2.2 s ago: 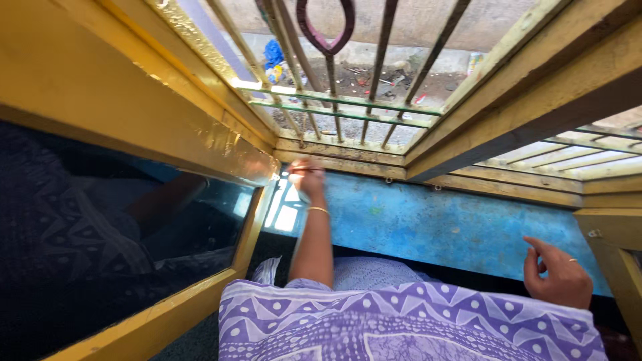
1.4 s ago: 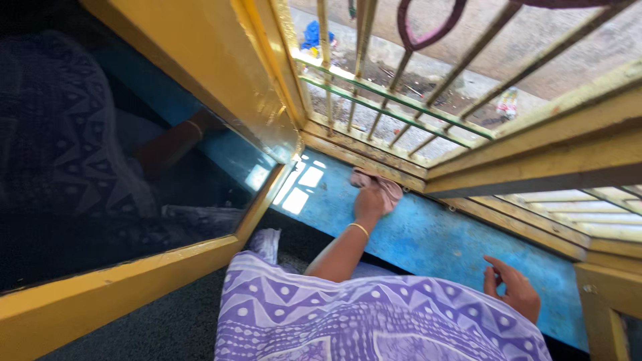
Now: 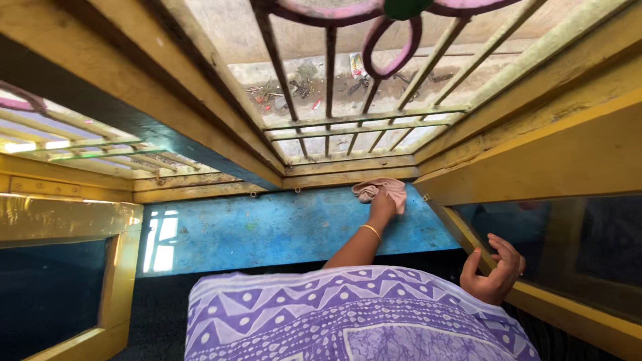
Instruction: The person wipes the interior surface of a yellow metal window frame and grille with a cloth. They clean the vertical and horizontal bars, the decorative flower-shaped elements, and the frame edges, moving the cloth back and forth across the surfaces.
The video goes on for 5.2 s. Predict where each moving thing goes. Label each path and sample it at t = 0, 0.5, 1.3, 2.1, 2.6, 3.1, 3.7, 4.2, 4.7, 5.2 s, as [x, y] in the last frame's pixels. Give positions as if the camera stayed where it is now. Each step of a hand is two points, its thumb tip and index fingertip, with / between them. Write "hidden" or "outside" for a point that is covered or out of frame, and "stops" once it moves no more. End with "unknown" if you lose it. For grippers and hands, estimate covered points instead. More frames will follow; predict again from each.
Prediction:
pink cloth: [382, 192] [402, 189] [381, 185] [369, 164] [387, 161] [402, 145] [404, 155] [400, 158] [316, 175] [293, 179]
left hand: [380, 185]/[378, 176] [409, 190]/[406, 179] [381, 197]/[380, 188] [370, 168]/[390, 162] [384, 171]/[395, 163] [399, 165]/[406, 154] [405, 164]/[411, 150] [401, 159]/[402, 153] [328, 172]/[332, 165] [305, 184]/[306, 177]
right hand: [477, 248]/[489, 241] [479, 253]/[490, 248] [471, 246]/[480, 242] [482, 246]/[491, 244] [491, 259]/[502, 257] [507, 271]/[517, 271] [523, 261]/[531, 260] [537, 270]/[543, 269] [533, 267]/[537, 267] [509, 246]/[509, 245]

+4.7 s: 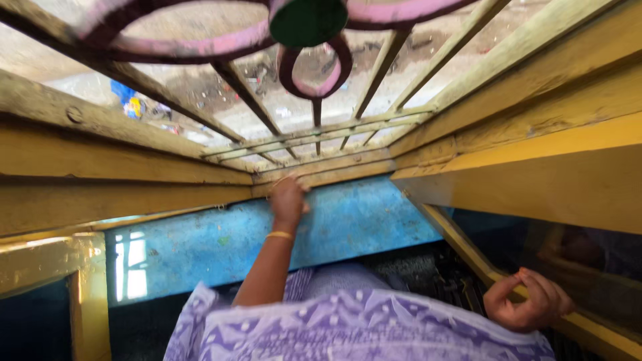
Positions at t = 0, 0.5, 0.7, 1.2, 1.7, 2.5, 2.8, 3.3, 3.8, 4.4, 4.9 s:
pink cloth: [296, 190] [272, 195] [261, 194] [371, 164] [326, 172] [316, 179] [255, 174] [254, 177] [276, 176] [279, 165] [301, 164]
left hand: [308, 185]/[311, 178] [286, 199]/[286, 191] [286, 197]/[283, 193] [378, 173]/[381, 159] [330, 181]/[329, 167] [312, 189]/[314, 175] [271, 192]/[258, 175] [263, 200]/[263, 179] [289, 192]/[281, 167] [290, 179]/[282, 159] [314, 179]/[305, 157]
right hand: [521, 277]/[525, 277] [496, 256]/[496, 256] [484, 255]/[483, 254] [457, 246]/[456, 248] [480, 262]/[478, 264] [482, 254]/[483, 254] [458, 238]/[460, 238] [440, 224]/[443, 226] [442, 226]/[453, 220] [453, 232]/[503, 223] [453, 227]/[508, 217]

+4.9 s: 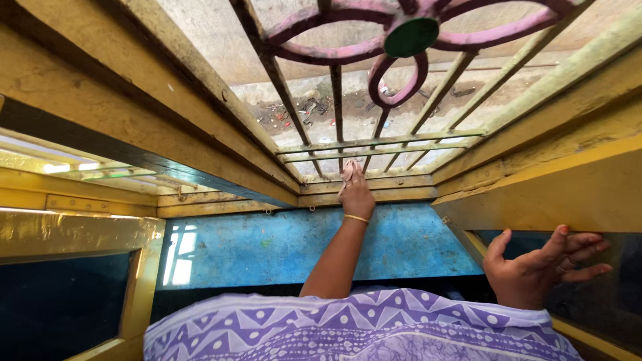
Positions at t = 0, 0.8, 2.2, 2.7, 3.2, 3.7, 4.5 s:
pink cloth: [350, 172] [371, 177] [391, 170] [412, 178] [409, 166] [450, 169] [456, 143]
left hand: [360, 187]/[354, 166] [376, 190]/[376, 167] [395, 185]/[397, 167] [418, 187]/[421, 167] [420, 179]/[416, 163] [446, 168]/[446, 149] [453, 170]/[453, 150]
right hand: [502, 238]/[562, 227] [492, 241]/[547, 225] [495, 239]/[528, 220] [491, 244]/[526, 224] [496, 248]/[530, 227] [492, 248]/[522, 226] [496, 251]/[529, 228]

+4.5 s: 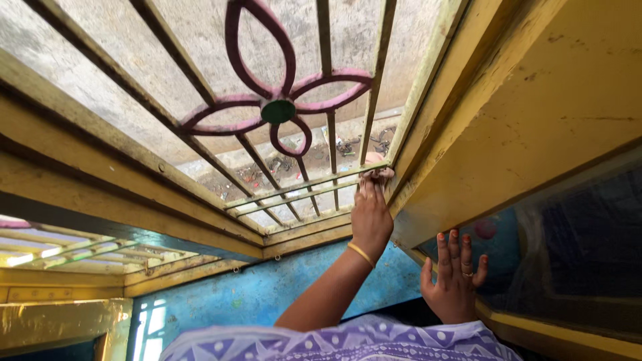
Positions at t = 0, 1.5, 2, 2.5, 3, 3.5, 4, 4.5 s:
pink cloth: [376, 171] [360, 180] [358, 177] [360, 185] [328, 190] [323, 184] [299, 191] [297, 196]
left hand: [379, 194]/[376, 177] [356, 202]/[355, 187] [358, 194]/[356, 172] [356, 188]/[360, 180] [330, 199]/[329, 185] [331, 197]/[329, 180] [310, 204]/[305, 185] [309, 206]/[309, 195]
right hand: [428, 256]/[443, 230] [423, 256]/[436, 229] [424, 253]/[436, 227] [424, 257]/[435, 230] [422, 254]/[430, 230] [417, 252]/[428, 225] [413, 252]/[425, 223] [407, 253]/[421, 222]

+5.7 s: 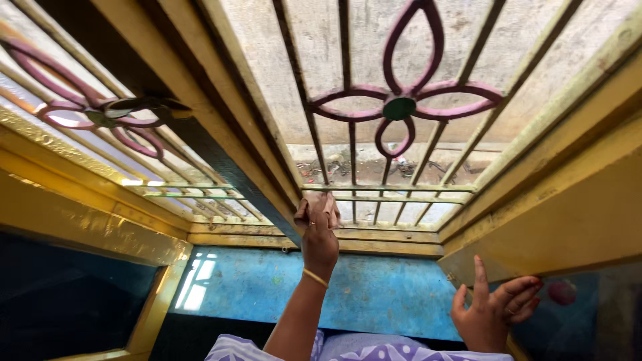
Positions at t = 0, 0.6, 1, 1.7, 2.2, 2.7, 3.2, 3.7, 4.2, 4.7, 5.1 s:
pink cloth: [317, 210] [316, 187] [312, 188] [319, 203] [334, 200] [367, 197] [366, 195] [402, 168] [396, 174] [424, 172] [419, 195]
left hand: [329, 213]/[333, 201] [327, 204]/[329, 197] [323, 205]/[325, 186] [329, 203]/[335, 197] [343, 207]/[349, 186] [374, 215]/[381, 195] [374, 213]/[378, 211] [409, 193]/[414, 185] [407, 197]/[410, 185] [440, 191]/[442, 179] [437, 224]/[442, 210]
right hand: [462, 282]/[480, 254] [461, 278]/[479, 251] [462, 281]/[479, 255] [463, 278]/[481, 251] [462, 283]/[476, 256] [462, 285]/[479, 257] [467, 285]/[477, 260] [467, 286]/[478, 261] [471, 289]/[477, 265] [473, 290]/[480, 266] [473, 296]/[475, 272]

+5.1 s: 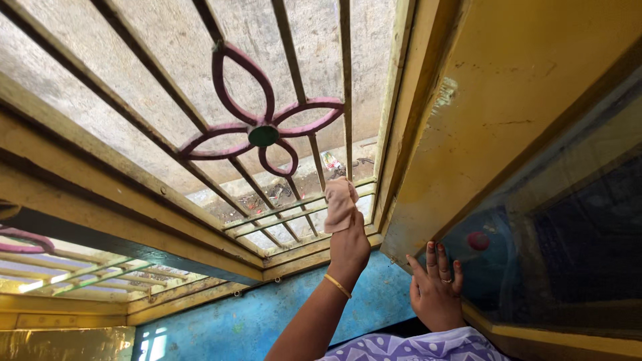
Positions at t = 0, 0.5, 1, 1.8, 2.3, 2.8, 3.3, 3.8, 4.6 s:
pink cloth: [340, 204] [361, 206] [177, 154] [175, 144] [230, 198] [227, 179] [243, 183] [171, 145] [204, 113]
left hand: [363, 226]/[364, 211] [368, 212]/[371, 203] [192, 165]/[148, 155] [172, 141]/[155, 138] [234, 192]/[218, 193] [251, 184]/[225, 185] [252, 181]/[240, 172] [213, 157]/[186, 142] [243, 140]/[226, 123]
right hand: [415, 280]/[410, 258] [420, 282]/[415, 261] [418, 276]/[413, 268] [441, 269]/[437, 268] [439, 268]/[433, 265] [441, 272]/[435, 268] [436, 271]/[430, 267] [450, 266]/[443, 263] [448, 269]/[440, 266]

